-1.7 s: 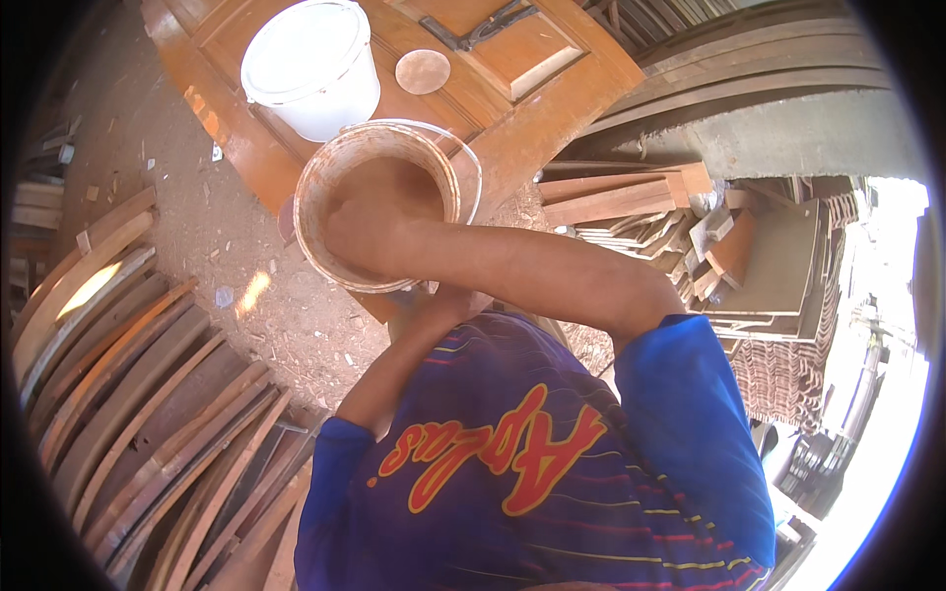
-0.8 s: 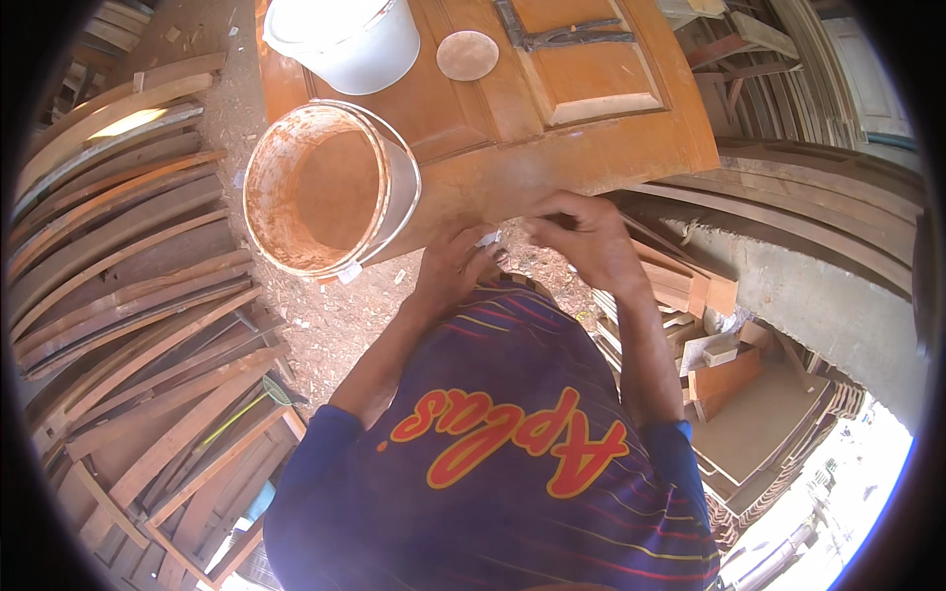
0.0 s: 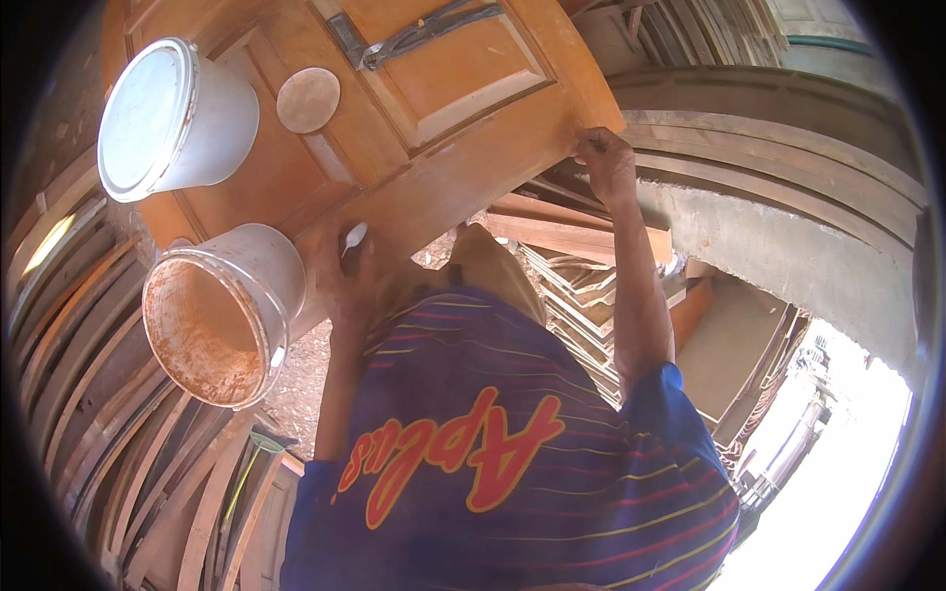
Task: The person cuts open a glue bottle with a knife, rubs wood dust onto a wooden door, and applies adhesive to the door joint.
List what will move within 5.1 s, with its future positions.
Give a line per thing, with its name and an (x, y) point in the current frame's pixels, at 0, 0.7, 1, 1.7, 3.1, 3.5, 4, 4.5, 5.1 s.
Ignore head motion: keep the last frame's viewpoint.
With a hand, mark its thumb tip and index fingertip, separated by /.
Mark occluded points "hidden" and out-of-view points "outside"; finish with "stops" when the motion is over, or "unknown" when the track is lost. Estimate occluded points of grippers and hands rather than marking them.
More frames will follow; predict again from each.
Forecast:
left hand: (369, 244)/(342, 220) (544, 182)/(529, 146) (562, 135)/(553, 99) (561, 126)/(552, 90) (560, 120)/(551, 90) (558, 121)/(555, 97) stops
right hand: (577, 140)/(576, 138) (561, 136)/(565, 101) (568, 130)/(570, 94) (569, 124)/(564, 89) (573, 147)/(574, 108) (568, 163)/(572, 120) (570, 170)/(575, 127) (573, 169)/(580, 125) (564, 174)/(577, 129)

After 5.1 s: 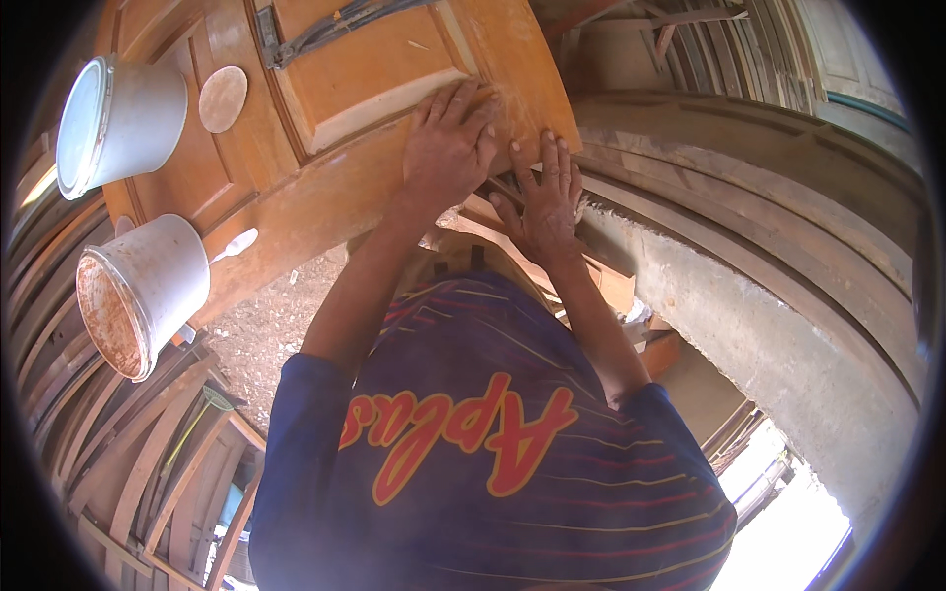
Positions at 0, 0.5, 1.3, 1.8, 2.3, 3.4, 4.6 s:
left hand: (487, 130)/(496, 99) (486, 125)/(489, 96) (481, 124)/(487, 92) (481, 117)/(483, 86) (480, 113)/(475, 82) (442, 133)/(478, 121) (437, 136)/(474, 128)
right hand: (496, 194)/(520, 142) (497, 176)/(520, 120) (493, 150)/(521, 95) (491, 139)/(501, 83) (493, 145)/(503, 89) (531, 141)/(530, 105) (500, 135)/(515, 89)

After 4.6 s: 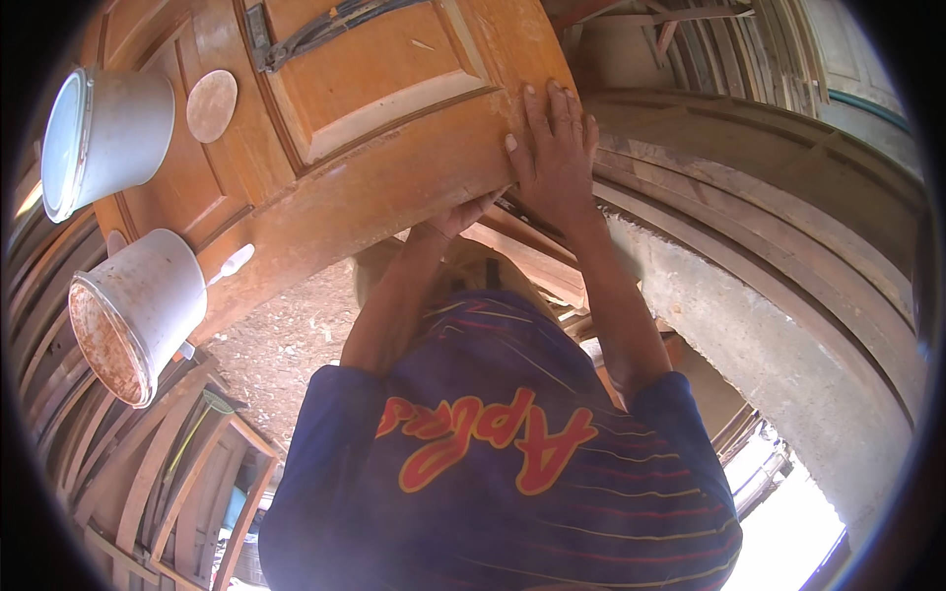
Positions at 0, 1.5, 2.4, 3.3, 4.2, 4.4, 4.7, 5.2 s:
left hand: (441, 141)/(480, 133) (467, 171)/(468, 156) (493, 119)/(492, 88) (487, 120)/(491, 85) (544, 243)/(563, 189) (549, 155)/(555, 95) (555, 281)/(578, 237) (569, 260)/(576, 210)
right hand: (509, 143)/(526, 93) (492, 132)/(514, 82) (489, 160)/(520, 104) (534, 170)/(565, 125) (551, 261)/(555, 250) (540, 275)/(546, 266) (530, 280)/(536, 270) (529, 280)/(534, 270)

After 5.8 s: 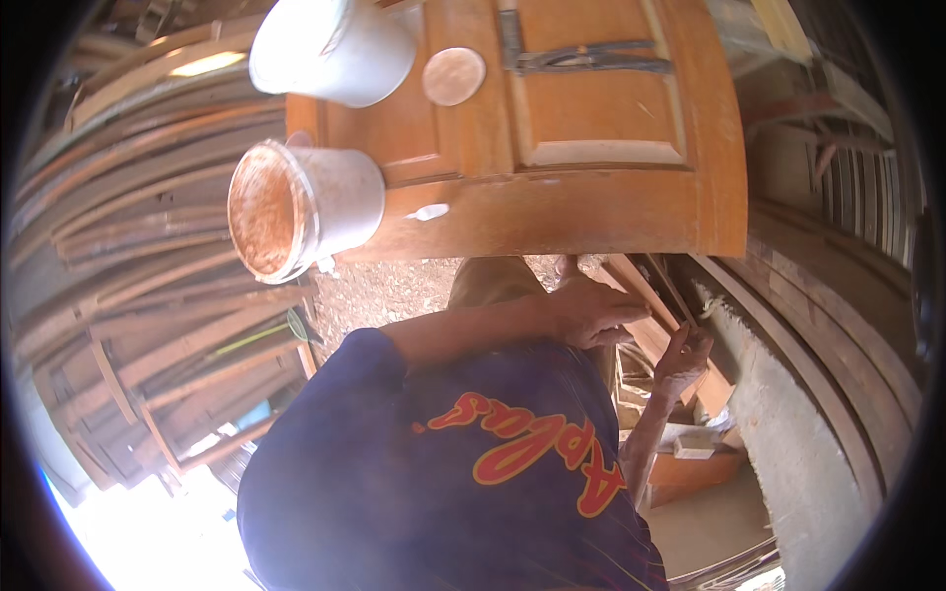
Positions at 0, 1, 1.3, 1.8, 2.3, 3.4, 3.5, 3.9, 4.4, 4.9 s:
small white glue bottle with nozzle: (429, 213) (652, 265) (677, 263) (683, 252) (681, 237) stops
left hand: (620, 343)/(641, 321) (490, 234)/(499, 225) (610, 172)/(613, 153) (622, 159)/(628, 145) (621, 168)/(628, 155) stops
right hand: (684, 324)/(687, 326) (630, 261)/(647, 257) (664, 260)/(670, 261) (676, 243)/(677, 248) (674, 231)/(677, 238) (678, 228)/(690, 232) stops

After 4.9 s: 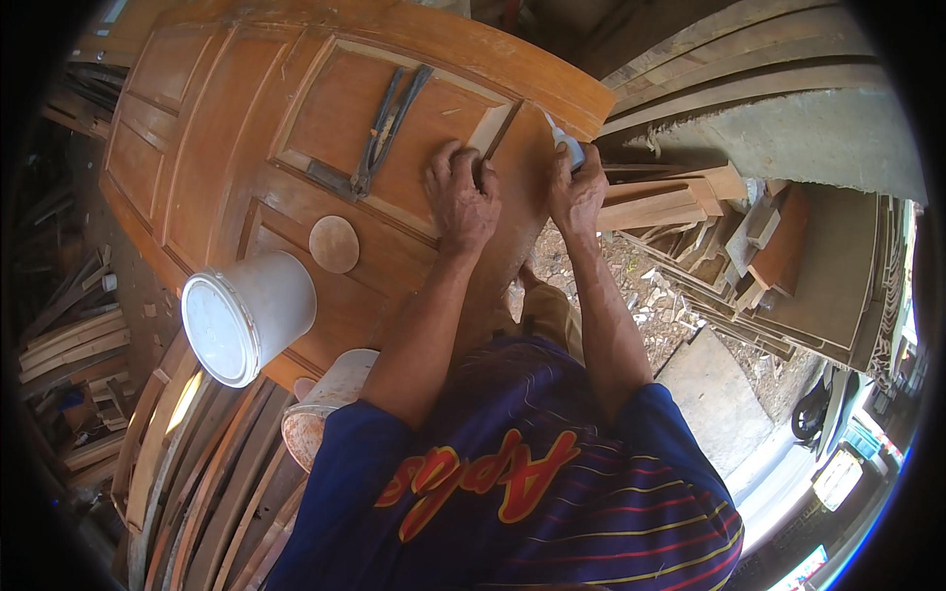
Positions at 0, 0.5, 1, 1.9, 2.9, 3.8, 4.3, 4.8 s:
small white glue bottle with nozzle: (568, 148) (569, 149) (569, 151) (572, 155) (577, 159) stops
right hand: (562, 147)/(569, 141) (562, 149)/(570, 149) (562, 150)/(570, 150) (568, 152)/(573, 157) (571, 156)/(578, 159) (573, 158)/(580, 163) stops

